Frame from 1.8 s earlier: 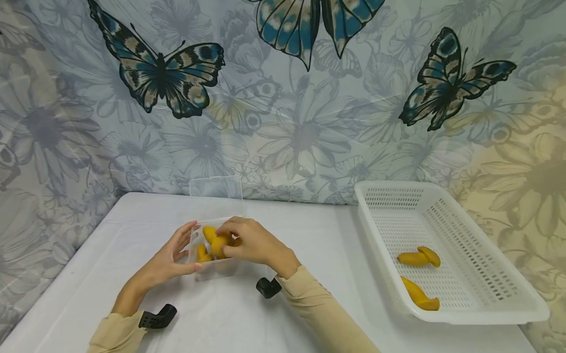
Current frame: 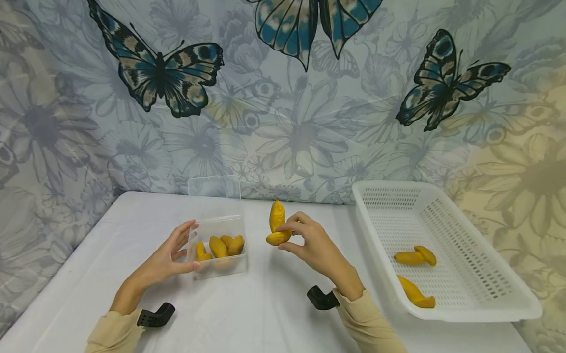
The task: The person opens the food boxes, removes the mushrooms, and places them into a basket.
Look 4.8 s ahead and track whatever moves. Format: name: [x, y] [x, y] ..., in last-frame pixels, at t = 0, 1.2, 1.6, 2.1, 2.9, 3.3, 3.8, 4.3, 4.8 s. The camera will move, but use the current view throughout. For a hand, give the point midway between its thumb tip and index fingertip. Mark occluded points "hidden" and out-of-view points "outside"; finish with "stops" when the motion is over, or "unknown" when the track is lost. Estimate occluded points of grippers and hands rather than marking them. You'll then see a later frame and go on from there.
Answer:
yellow mushroom: [278, 224] [367, 228] [408, 232] [414, 248] [386, 248] stops
right hand: [285, 243] [374, 249] [413, 251] [425, 268] [418, 259] [382, 253] [336, 259] [306, 256] [281, 250]

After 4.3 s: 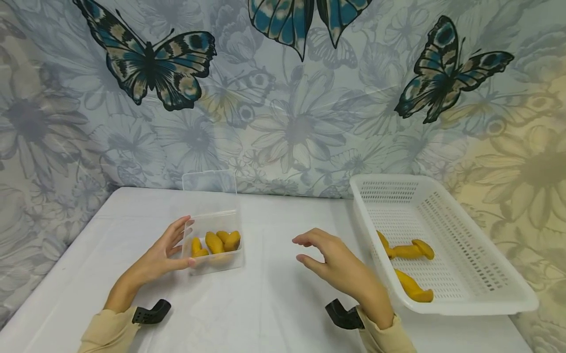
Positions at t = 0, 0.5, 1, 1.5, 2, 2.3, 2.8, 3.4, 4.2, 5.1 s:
yellow mushroom: [229, 240] [229, 240] [229, 240] [229, 240] [229, 240] [230, 239] [229, 240] [224, 232] [236, 225] [276, 219]
right hand: [303, 253] [277, 246] [257, 239] [239, 236] [232, 239] [231, 245] [232, 248] [227, 237] [245, 233] [285, 229]

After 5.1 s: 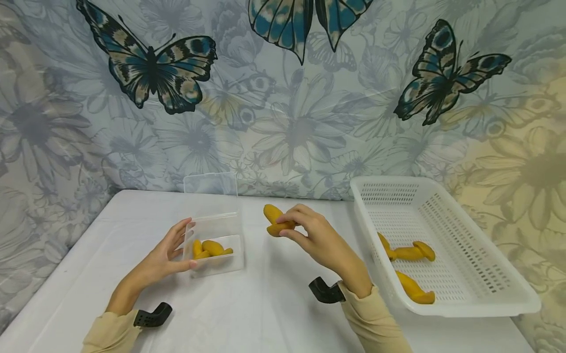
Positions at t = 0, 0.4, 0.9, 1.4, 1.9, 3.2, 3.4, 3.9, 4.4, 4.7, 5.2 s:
yellow mushroom: [277, 221] [302, 221] [344, 224] [373, 232] [399, 237] [417, 265] stops
right hand: [286, 231] [313, 231] [355, 235] [384, 244] [414, 248] [432, 275] [430, 274] [407, 266] [366, 266] [331, 268] [281, 265]

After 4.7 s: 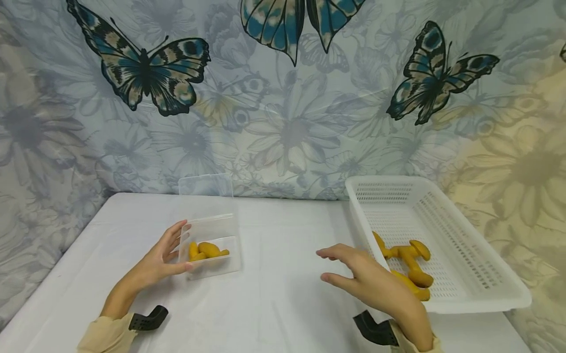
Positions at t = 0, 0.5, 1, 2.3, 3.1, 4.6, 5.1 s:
yellow mushroom: [210, 251] [210, 251] [210, 251] [209, 250] [207, 250] [218, 217] [246, 210]
right hand: [326, 267] [277, 265] [244, 251] [220, 254] [220, 258] [232, 230] [260, 222]

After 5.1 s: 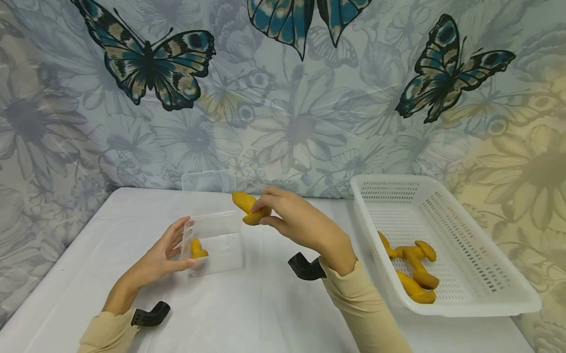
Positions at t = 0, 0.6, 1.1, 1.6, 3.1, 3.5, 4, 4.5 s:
yellow mushroom: [250, 208] [298, 208] [335, 215] [368, 228] [399, 261] stops
right hand: [265, 221] [314, 222] [351, 229] [385, 244] [424, 258] [415, 257] [381, 260] [322, 252]

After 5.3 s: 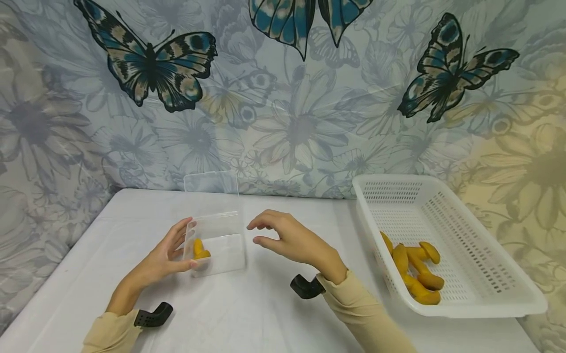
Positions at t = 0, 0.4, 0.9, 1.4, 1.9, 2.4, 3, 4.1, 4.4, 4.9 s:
yellow mushroom: [200, 250] [200, 250] [200, 250] [200, 252] [202, 251] [211, 239] [258, 232] [348, 231] [362, 231] [395, 233]
right hand: [259, 237] [236, 236] [216, 250] [204, 257] [207, 259] [221, 251] [268, 250] [362, 248] [377, 248] [411, 247]

